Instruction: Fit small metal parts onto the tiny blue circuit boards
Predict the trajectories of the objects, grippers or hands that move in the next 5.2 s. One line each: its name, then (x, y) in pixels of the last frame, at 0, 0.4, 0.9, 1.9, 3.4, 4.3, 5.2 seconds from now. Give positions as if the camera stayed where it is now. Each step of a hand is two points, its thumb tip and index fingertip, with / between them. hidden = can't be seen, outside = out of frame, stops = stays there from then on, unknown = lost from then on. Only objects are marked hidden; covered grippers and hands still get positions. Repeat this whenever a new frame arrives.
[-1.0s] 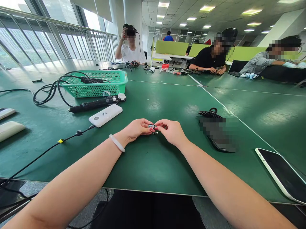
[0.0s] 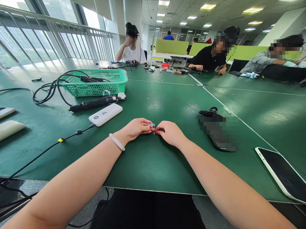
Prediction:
small silver metal bracket: (155, 132) (157, 133) (160, 133) hidden hidden (152, 143) (152, 143)
small black flex strip: hidden hidden (165, 130) hidden (159, 128) (159, 126) (165, 124)
left hand: (152, 127)/(152, 124) (153, 129)/(152, 124) (154, 130)/(153, 125) (156, 134)/(154, 127) (155, 131)/(154, 125) (154, 132)/(155, 126) (155, 124)/(154, 126)
right hand: (157, 131)/(155, 133) (159, 131)/(157, 134) (164, 131)/(161, 132) (159, 125)/(157, 130) (157, 128)/(152, 127) (157, 125)/(152, 127) (158, 123)/(157, 125)

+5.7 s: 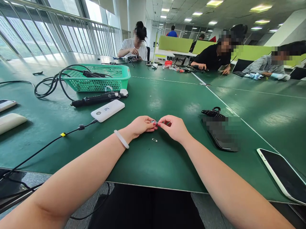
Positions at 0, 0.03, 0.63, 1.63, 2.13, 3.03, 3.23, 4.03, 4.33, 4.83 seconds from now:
right hand: (160, 123)/(159, 125) (160, 123)/(159, 125) (159, 124)/(158, 126) (165, 124)/(163, 127) (160, 126)/(157, 129) (160, 125)/(159, 127) (160, 125)/(159, 128) (163, 122)/(161, 124) (161, 126)/(158, 127) (164, 129)/(162, 129)

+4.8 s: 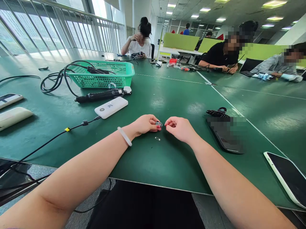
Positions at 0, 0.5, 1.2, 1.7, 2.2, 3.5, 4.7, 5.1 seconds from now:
small black flex strip: (172, 125) (169, 126) (170, 126) hidden hidden hidden hidden (165, 122)
right hand: (167, 128)/(165, 128) (165, 125)/(161, 128) (166, 126)/(162, 130) (165, 127)/(161, 132) (166, 127)/(162, 131) (166, 125)/(162, 128) (163, 122)/(161, 123) (163, 121)/(159, 123)

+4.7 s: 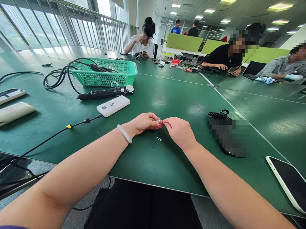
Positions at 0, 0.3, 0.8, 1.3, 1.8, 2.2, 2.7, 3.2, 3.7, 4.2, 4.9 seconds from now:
small silver metal bracket: (159, 139) (159, 139) (159, 139) (159, 139) (159, 139) (160, 136) (165, 129) (164, 131) (164, 132) (162, 121) (161, 120)
small black flex strip: hidden (166, 123) (169, 123) (169, 123) (165, 135) (167, 134) (173, 128) (172, 130) hidden hidden hidden
right hand: (165, 122)/(162, 124) (165, 121)/(161, 124) (166, 120)/(160, 120) (167, 121)/(160, 121) (159, 140)/(160, 138) (162, 136)/(162, 139) (167, 129)/(163, 131) (166, 132)/(165, 131) (170, 129)/(167, 133) (166, 119)/(163, 123) (166, 119)/(163, 124)

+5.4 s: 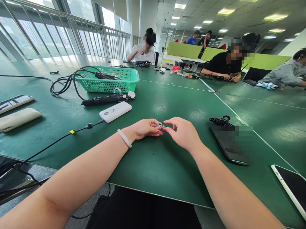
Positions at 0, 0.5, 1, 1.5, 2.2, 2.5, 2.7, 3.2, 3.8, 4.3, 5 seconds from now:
tiny blue circuit board: (161, 127) (160, 125) (160, 126) (160, 126) (162, 124) (157, 123) (149, 124) (115, 128) (115, 130) (133, 126) (158, 121)
small silver metal bracket: (161, 127) hidden hidden hidden hidden hidden hidden (118, 133) (163, 135) stops
small black flex strip: (171, 127) (168, 128) (168, 129) (168, 128) (167, 127) (164, 127) hidden hidden hidden hidden hidden
left hand: (162, 131)/(161, 126) (162, 129)/(161, 126) (162, 131)/(163, 126) (162, 129)/(164, 125) (163, 122)/(166, 122) (162, 125)/(165, 124) (152, 127)/(154, 126) (116, 129)/(117, 126) (113, 126)/(114, 124) (155, 123)/(156, 125) (158, 119)/(163, 118)
right hand: (166, 127)/(163, 124) (164, 127)/(159, 125) (164, 128)/(159, 127) (163, 128)/(160, 126) (163, 127)/(161, 125) (160, 127)/(159, 125) (161, 128)/(163, 122) (169, 124)/(169, 118) (172, 123)/(170, 118) (169, 127)/(166, 122) (169, 134)/(166, 134)

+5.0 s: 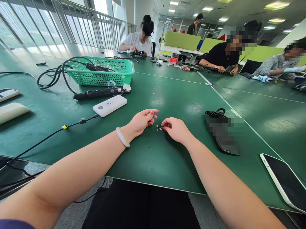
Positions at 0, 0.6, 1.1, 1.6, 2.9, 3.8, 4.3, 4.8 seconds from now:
tiny blue circuit board: (154, 115) (160, 119) (161, 119) (160, 120) (152, 116) (156, 119) stops
small silver metal bracket: (159, 129) (159, 129) (159, 129) (159, 129) (158, 128) (162, 127) (160, 123) hidden
left hand: (154, 113)/(158, 112) (161, 125)/(164, 117) (163, 126)/(166, 115) (163, 126)/(165, 116) (155, 117)/(156, 113) (158, 122)/(158, 117) stops
right hand: (165, 128)/(162, 128) (162, 119)/(163, 120) (162, 117)/(162, 119) (162, 117)/(162, 120) (159, 126)/(157, 128) (165, 125)/(161, 129) (164, 122)/(163, 127) (164, 122)/(162, 126)

